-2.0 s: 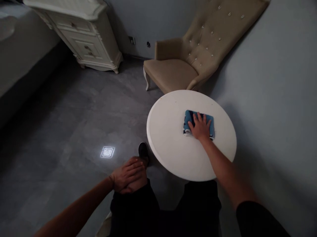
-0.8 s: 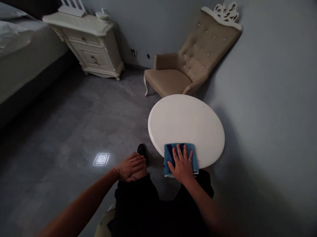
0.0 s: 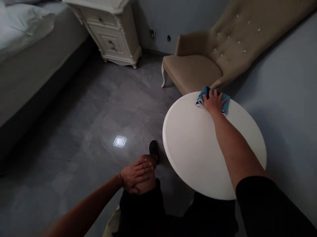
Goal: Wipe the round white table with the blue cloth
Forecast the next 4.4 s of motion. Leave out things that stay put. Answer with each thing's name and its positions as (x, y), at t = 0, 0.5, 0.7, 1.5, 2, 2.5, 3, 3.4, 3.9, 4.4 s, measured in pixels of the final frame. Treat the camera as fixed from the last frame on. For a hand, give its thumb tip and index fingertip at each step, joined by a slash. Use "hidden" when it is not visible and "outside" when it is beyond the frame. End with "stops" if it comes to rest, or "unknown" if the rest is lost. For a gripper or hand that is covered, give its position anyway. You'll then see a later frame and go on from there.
folded blue cloth: (213, 101) (207, 134) (198, 178) (204, 101) (199, 120) (191, 166) (196, 104) (189, 110) (177, 163) (183, 108)
left hand: (138, 194)/(151, 177) (142, 194)/(153, 179) (144, 195)/(155, 180) (141, 193)/(153, 177) (142, 194)/(152, 178) (144, 196)/(155, 180) (140, 195)/(152, 178) (141, 195)/(152, 178) (145, 198)/(155, 182) (141, 195)/(152, 179)
right hand: (203, 94)/(210, 90) (195, 132)/(200, 121) (182, 176)/(183, 158) (195, 96)/(201, 91) (189, 116)/(196, 108) (175, 165)/(180, 149) (186, 99)/(192, 94) (178, 107)/(185, 99) (161, 166)/(165, 148) (172, 105)/(178, 98)

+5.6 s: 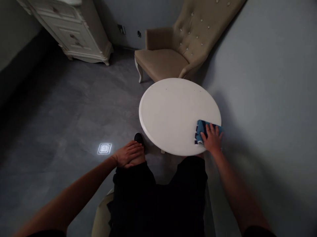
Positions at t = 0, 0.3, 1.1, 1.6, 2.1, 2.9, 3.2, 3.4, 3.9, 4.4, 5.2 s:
folded blue cloth: (208, 133) (194, 121) (159, 91) (173, 145) (211, 112) (150, 102) (171, 143) (199, 143) (199, 100) (165, 114) (187, 107)
left hand: (135, 165)/(144, 154) (130, 166)/(139, 154) (126, 167)/(135, 154) (131, 167)/(140, 154) (128, 166)/(137, 155) (128, 165)/(138, 152) (133, 166)/(142, 154) (133, 165)/(143, 154) (128, 165)/(139, 153) (133, 164)/(143, 153) (129, 165)/(139, 154)

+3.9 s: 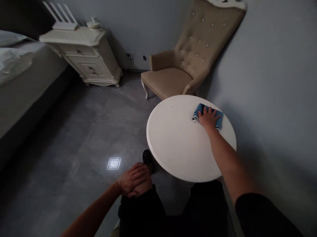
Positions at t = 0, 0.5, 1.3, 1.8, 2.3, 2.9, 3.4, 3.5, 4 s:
folded blue cloth: (208, 116) (174, 134) (196, 124) (170, 148) (222, 157) (216, 111) (227, 146) (226, 163) (225, 140)
right hand: (199, 111)/(205, 108) (163, 136)/(166, 125) (186, 121)/(191, 115) (158, 152)/(161, 138) (212, 154)/(215, 144) (215, 107)/(220, 105) (218, 144)/(223, 135) (216, 160)/(220, 148) (214, 137)/(216, 129)

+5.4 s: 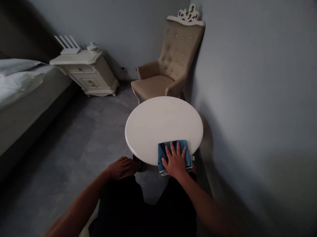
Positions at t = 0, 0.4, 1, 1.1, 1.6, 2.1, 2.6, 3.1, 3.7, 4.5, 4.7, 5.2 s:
folded blue cloth: (174, 157) (179, 131) (181, 105) (181, 104) (179, 120) (174, 153) (176, 106) (174, 112) (166, 150) (170, 105) (168, 117) (161, 152)
left hand: (130, 175)/(136, 169) (130, 174)/(136, 168) (122, 176)/(131, 167) (123, 175)/(131, 166) (128, 176)/(135, 167) (129, 174)/(136, 165) (121, 172)/(130, 163) (119, 174)/(128, 164) (120, 178)/(129, 168) (113, 179)/(122, 167) (115, 178)/(124, 167) (118, 180)/(127, 169)
right hand: (162, 158)/(166, 146) (169, 131)/(173, 123) (173, 102)/(178, 98) (173, 102)/(178, 98) (170, 119)/(174, 113) (161, 156)/(164, 142) (168, 104)/(173, 100) (166, 110)/(170, 105) (156, 152)/(159, 141) (162, 103)/(168, 99) (160, 115)/(165, 110) (150, 154)/(153, 142)

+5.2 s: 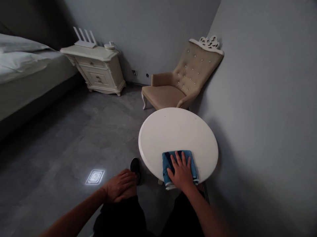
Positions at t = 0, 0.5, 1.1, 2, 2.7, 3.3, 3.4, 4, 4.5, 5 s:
folded blue cloth: (180, 169) (184, 118) (181, 137) (178, 127) (179, 126) (171, 160) (174, 148) (180, 113) (174, 137) (170, 151)
left hand: (126, 196)/(138, 183) (118, 196)/(132, 180) (125, 193)/(137, 184) (120, 196)/(133, 182) (122, 195)/(134, 182) (123, 198)/(135, 185) (121, 198)/(133, 185) (116, 199)/(129, 183) (122, 196)/(134, 183) (124, 197)/(135, 185)
right hand: (168, 169)/(171, 155) (177, 115)/(181, 111) (172, 135)/(176, 128) (170, 123)/(174, 119) (171, 123)/(176, 119) (159, 158)/(164, 147) (163, 146)/(167, 137) (173, 109)/(177, 107) (164, 135)/(169, 128) (158, 150)/(162, 140)

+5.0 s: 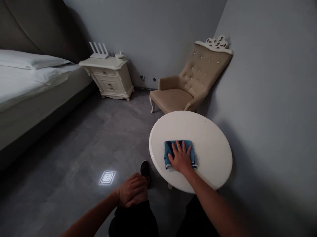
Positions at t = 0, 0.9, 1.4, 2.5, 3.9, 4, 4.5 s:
folded blue cloth: (180, 155) (182, 126) (172, 171) (176, 125) (166, 120) (164, 125) (159, 159)
right hand: (169, 154)/(172, 143) (175, 123)/(179, 119) (158, 172)/(162, 158) (168, 123)/(172, 118) (158, 118)/(162, 114) (154, 124)/(159, 118) (146, 162)/(150, 148)

